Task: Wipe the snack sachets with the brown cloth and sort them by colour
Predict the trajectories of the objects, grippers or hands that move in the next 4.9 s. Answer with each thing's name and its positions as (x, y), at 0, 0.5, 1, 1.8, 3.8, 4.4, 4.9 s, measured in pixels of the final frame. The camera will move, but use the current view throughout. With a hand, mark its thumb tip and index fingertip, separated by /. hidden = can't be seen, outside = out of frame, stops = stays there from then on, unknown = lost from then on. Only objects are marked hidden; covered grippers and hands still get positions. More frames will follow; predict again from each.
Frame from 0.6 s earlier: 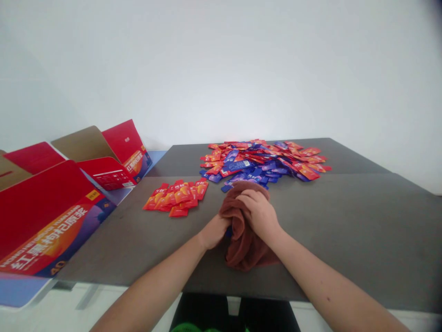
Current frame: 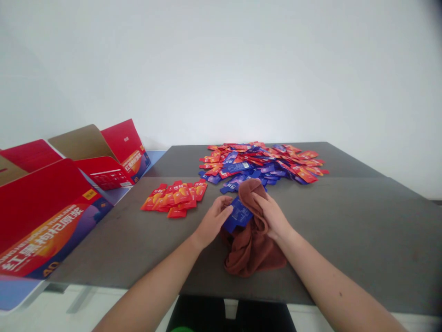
blue sachet: (238, 214) (231, 213) (224, 212) (216, 196) (209, 217) stops
blue sachet: hidden hidden hidden hidden hidden (244, 213) (238, 198)
left hand: (235, 211)/(237, 201) (236, 212)/(239, 211) (223, 207)/(229, 204) (224, 206)/(225, 203) (244, 215)/(244, 202) (246, 220)/(250, 209) (233, 204)/(235, 201)
right hand: (249, 195)/(246, 189) (242, 214)/(240, 209) (251, 203)/(239, 192) (254, 195)/(249, 193) (242, 204)/(236, 197) (255, 192)/(252, 187) unknown

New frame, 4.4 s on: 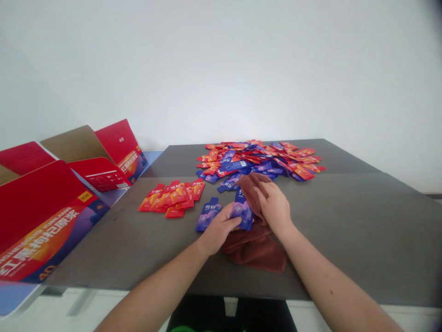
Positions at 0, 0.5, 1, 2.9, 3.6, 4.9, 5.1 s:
brown cloth: (254, 236) (253, 231) (253, 225) (254, 239) (246, 235) (245, 244) (251, 229)
blue sachet: (242, 211) (235, 196) hidden hidden hidden hidden hidden
blue sachet: hidden hidden hidden (243, 200) hidden hidden (222, 207)
left hand: (243, 218)/(248, 208) (230, 203)/(233, 199) unknown

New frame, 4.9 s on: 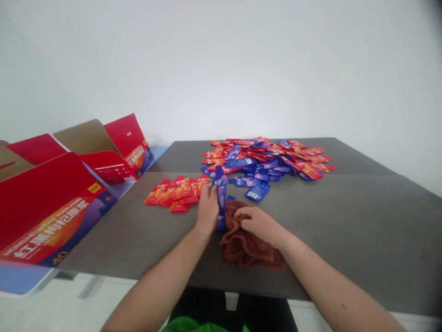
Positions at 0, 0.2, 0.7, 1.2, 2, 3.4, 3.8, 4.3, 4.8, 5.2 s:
brown cloth: (249, 242) (255, 227) (279, 219) (278, 226) (278, 226) (259, 189) (269, 210) (267, 214) (253, 202) (258, 202)
blue sachet: (258, 192) (258, 192) (258, 192) (252, 192) (218, 191) (243, 214) (240, 197) (247, 195) (243, 224) (234, 208)
right hand: (244, 222)/(236, 222) (269, 193)/(262, 188) (322, 180)/(319, 170) (251, 198)/(252, 196) (243, 215)/(243, 207) (252, 193)/(251, 189) (241, 204)/(237, 203) (266, 183)/(257, 187) (250, 204)/(246, 206) (252, 200)/(246, 195)

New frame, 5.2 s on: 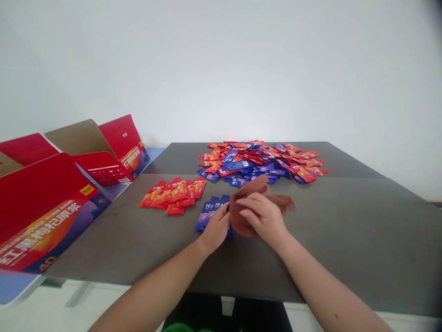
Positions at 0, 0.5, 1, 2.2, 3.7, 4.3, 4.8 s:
brown cloth: (254, 205) (262, 206) (260, 205) (257, 215) (259, 206) (260, 207) (260, 217)
blue sachet: (230, 210) (221, 212) (224, 211) hidden hidden hidden hidden
blue sachet: hidden hidden hidden (243, 181) (219, 197) (236, 216) (216, 195)
left hand: (238, 209)/(244, 207) (219, 207)/(221, 212) (233, 230)/(233, 210) (233, 214)/(239, 208) (210, 187)/(225, 186) (235, 199)/(246, 197) (206, 184)/(219, 180)
right hand: (248, 203)/(242, 197) (254, 189)/(250, 189) (248, 194)/(245, 194) (247, 181)/(247, 184) (249, 221)/(239, 206) (237, 211)/(234, 200) (237, 230)/(233, 230)

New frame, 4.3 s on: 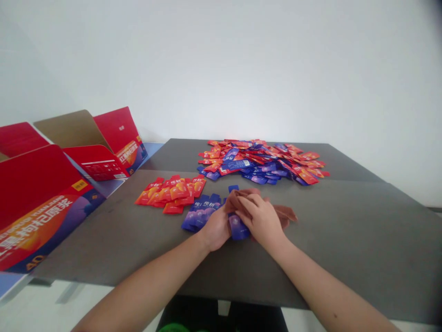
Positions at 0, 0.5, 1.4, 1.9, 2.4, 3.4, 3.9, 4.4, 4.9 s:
brown cloth: (262, 208) (262, 219) (250, 224) (277, 218) (262, 231) stops
blue sachet: (238, 218) (218, 195) (212, 195) (229, 219) (233, 224) (233, 224) (233, 224) (233, 224) hidden
bunch of blue sachets: hidden hidden hidden hidden (257, 177) (258, 175) (258, 174) (261, 167) (228, 192)
left hand: (237, 200)/(249, 198) (207, 183)/(221, 179) (208, 182)/(213, 187) (232, 211)/(236, 201) (235, 220)/(242, 210) (236, 220)/(242, 209) (236, 220)/(241, 208) (236, 205)/(237, 191) (231, 196)/(235, 194)
right hand: (238, 212)/(236, 200) (238, 232)/(233, 231) (251, 211)/(246, 200) (246, 209)/(243, 203) (256, 182)/(259, 171) (265, 185)/(264, 182) (263, 182)/(259, 179) (265, 179)/(261, 176) (232, 202)/(230, 196)

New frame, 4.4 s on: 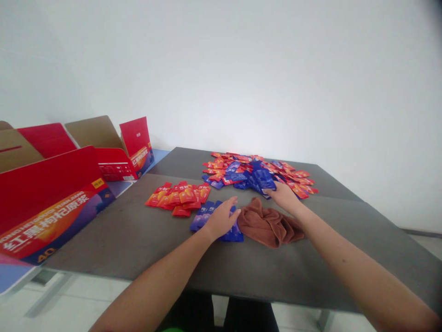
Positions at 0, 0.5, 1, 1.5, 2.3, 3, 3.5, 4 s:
brown cloth: (267, 224) (267, 224) (277, 212) (271, 209) (285, 220) (281, 222) (267, 212) (283, 217)
bunch of blue sachets: (262, 180) (234, 199) (227, 199) (239, 222) (247, 212) (242, 213) (230, 202) (225, 212)
left hand: (239, 212)/(240, 199) (236, 202)/(239, 201) (228, 198)/(231, 199) (247, 218)/(248, 214) (252, 223)/(248, 201) (243, 210)/(241, 202) (237, 204)/(236, 198) (228, 209)/(227, 199)
right hand: (264, 190)/(261, 188) (237, 207)/(235, 203) (261, 208)/(258, 198) (247, 208)/(245, 201) (253, 204)/(246, 198) (256, 200)/(250, 196) (244, 228)/(236, 223) (265, 206)/(258, 198)

